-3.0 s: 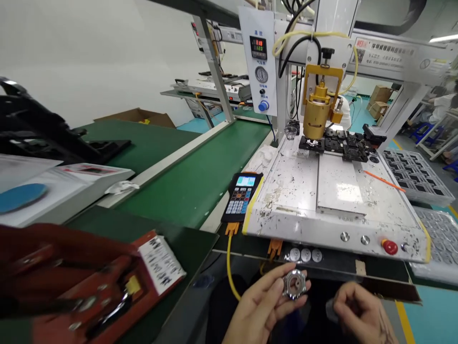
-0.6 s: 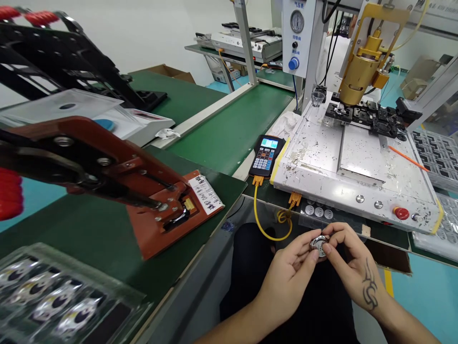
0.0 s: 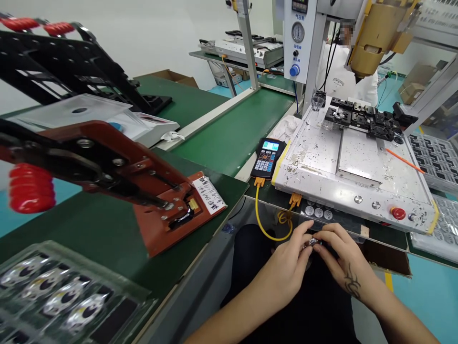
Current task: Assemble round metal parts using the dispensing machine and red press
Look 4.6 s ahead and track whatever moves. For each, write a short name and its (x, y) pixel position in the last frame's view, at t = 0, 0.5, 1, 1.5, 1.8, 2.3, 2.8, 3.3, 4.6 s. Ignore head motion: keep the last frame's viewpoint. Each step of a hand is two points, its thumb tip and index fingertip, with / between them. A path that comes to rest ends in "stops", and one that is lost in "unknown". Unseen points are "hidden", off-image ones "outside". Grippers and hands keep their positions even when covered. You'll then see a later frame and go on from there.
silver watch case: (313, 243) (310, 237) (300, 242) (284, 216) (238, 204) (204, 201) (183, 215) (184, 218) (184, 218)
silver watch case: hidden hidden hidden hidden (155, 227) (173, 219) (35, 283) outside outside
round metal case back: (313, 243) (310, 238) (298, 246) (275, 228) (220, 216) (186, 208) (163, 223) (109, 246) hidden
red-handled press lever: (32, 188) (32, 188) (32, 188) outside outside (24, 189) stops
left hand: (313, 247)/(316, 223) (311, 243)/(311, 242) (299, 246)/(301, 246) (31, 171)/(1, 241) unknown
right hand: (319, 246)/(311, 244) (312, 239)/(312, 239) (305, 257)/(292, 237) (282, 226)/(277, 210) (239, 216)/(233, 205) (195, 209)/(197, 201) (175, 219)/(173, 209) (46, 97)/(107, 129) (100, 315)/(109, 312)

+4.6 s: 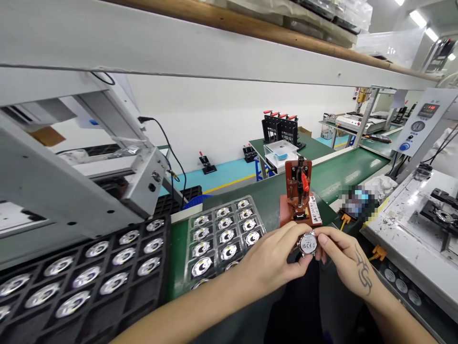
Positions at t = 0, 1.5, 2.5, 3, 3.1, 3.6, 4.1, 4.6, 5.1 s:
silver watch case: (230, 273) (230, 273) (233, 270) (366, 258) (384, 259) outside outside outside (444, 205)
silver watch case: (441, 213) (441, 213) (441, 213) (441, 213) (441, 213) (441, 213) (433, 209) (438, 188) (413, 198)

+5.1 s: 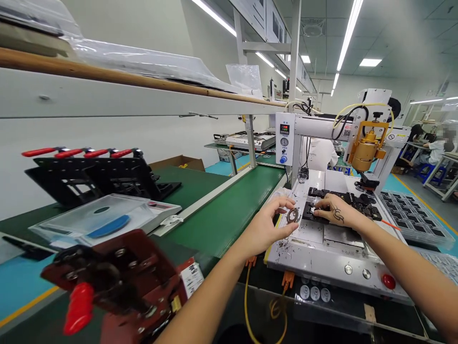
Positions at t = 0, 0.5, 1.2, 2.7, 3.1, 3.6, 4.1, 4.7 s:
silver watch case: (313, 209) (319, 190) stops
silver watch case: (292, 216) (296, 256) (327, 323) (331, 332) (332, 339) (332, 342) outside (326, 333)
round metal case back: (325, 294) (325, 294) (325, 294) (325, 294) (325, 294) (325, 294) (325, 294) (330, 302)
left hand: (296, 223)/(293, 211) (298, 271)/(296, 247) outside/(326, 308) outside/(330, 316) outside/(334, 324) outside/(333, 324) outside outside/(331, 325)
right hand: (314, 212)/(313, 210) (337, 205)/(330, 204) (413, 282)/(417, 277) (382, 324)/(374, 313) outside/(336, 324) outside/(336, 326) outside/(340, 332) (343, 308)/(332, 298)

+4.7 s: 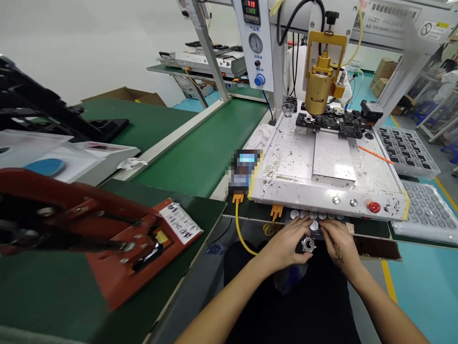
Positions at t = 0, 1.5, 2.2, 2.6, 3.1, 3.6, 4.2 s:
silver watch case: (308, 245) (302, 241) (299, 250) (301, 252) (301, 253) (302, 254) (305, 255)
round metal case back: (313, 226) (324, 242) (320, 252) (320, 253) (320, 251) (319, 253) (307, 258)
left hand: (308, 254)/(313, 240) (311, 255)/(303, 233) (295, 249)/(302, 234) (295, 250)/(304, 236) (296, 250)/(305, 237) (297, 251)/(305, 237) (301, 254)/(309, 237)
right hand: (324, 229)/(315, 223) (324, 239)/(325, 242) (324, 245)/(330, 255) (325, 247)/(330, 257) (326, 244)/(330, 257) (325, 245)/(330, 258) (313, 251)/(320, 261)

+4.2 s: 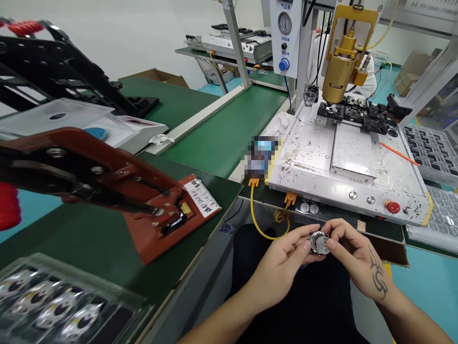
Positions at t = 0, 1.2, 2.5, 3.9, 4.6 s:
silver watch case: hidden hidden hidden (162, 220) outside
silver watch case: (318, 243) (317, 239) (293, 248) (181, 207) (141, 238)
round metal case back: hidden hidden hidden (162, 220) outside
round metal case back: (322, 246) (318, 239) (294, 247) (178, 208) (99, 254)
left hand: (317, 240)/(324, 226) (315, 247)/(319, 225) (296, 249)/(297, 247) (174, 212)/(171, 211) outside
right hand: (327, 240)/(333, 251) (320, 241)/(322, 239) (301, 259)/(285, 239) (182, 216)/(187, 207) (72, 145)/(128, 165)

